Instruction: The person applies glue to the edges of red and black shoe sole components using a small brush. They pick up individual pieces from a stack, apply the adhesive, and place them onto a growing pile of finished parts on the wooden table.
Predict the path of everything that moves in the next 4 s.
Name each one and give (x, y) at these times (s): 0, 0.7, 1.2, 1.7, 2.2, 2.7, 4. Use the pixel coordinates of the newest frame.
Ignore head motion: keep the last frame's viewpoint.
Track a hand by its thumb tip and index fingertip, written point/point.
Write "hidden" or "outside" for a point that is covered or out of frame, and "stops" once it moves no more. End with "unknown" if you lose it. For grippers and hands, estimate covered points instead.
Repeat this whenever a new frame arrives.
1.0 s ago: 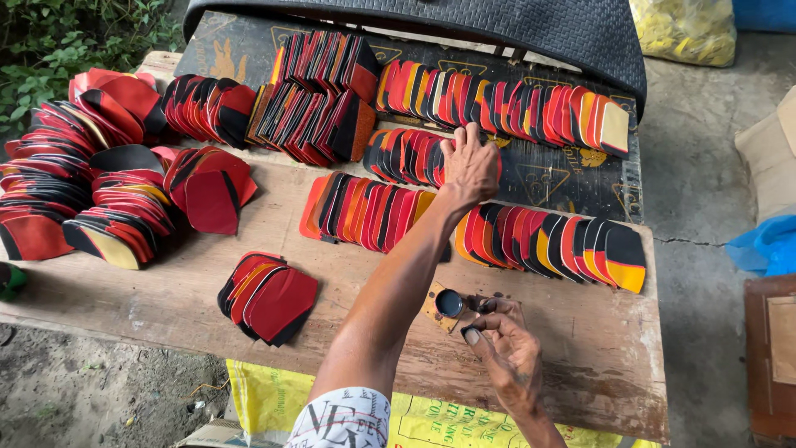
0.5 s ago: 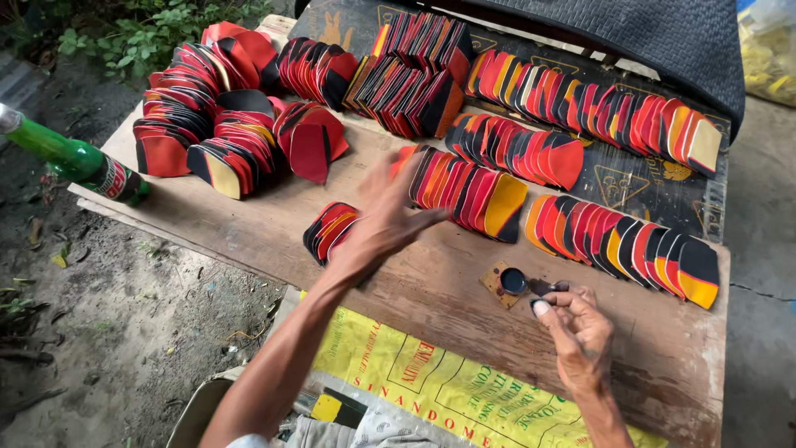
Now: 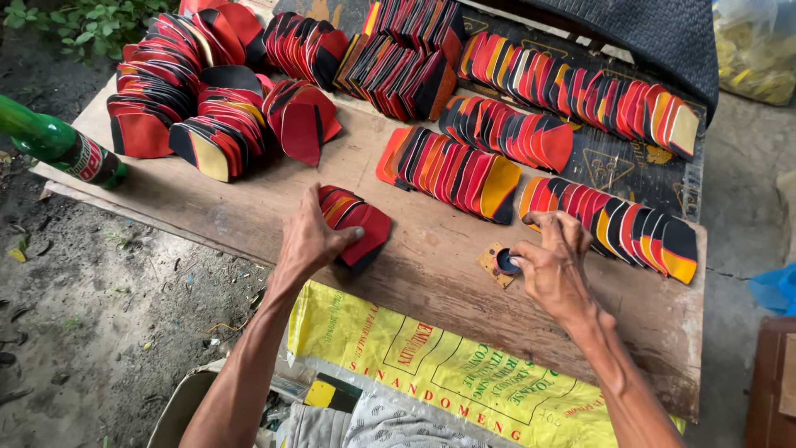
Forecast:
red and black sole piece: (366, 236) (389, 242) (427, 248) (502, 266) (506, 276) (507, 271) (512, 250)
small black glue applicator: (510, 261) (510, 260) (521, 258) (532, 266) (544, 261) (539, 264) (534, 260)
left hand: (360, 234)/(318, 188) (383, 257)/(394, 210) (426, 238)/(415, 212) (504, 273)/(511, 235) (508, 285)/(519, 246) (510, 282)/(522, 239) (515, 271)/(517, 217)
right hand: (515, 265)/(512, 255) (517, 266)/(514, 258) (525, 263)/(530, 253) (542, 273)/(541, 266) (553, 260)/(554, 256) (550, 267)/(548, 260) (539, 266)/(537, 262)

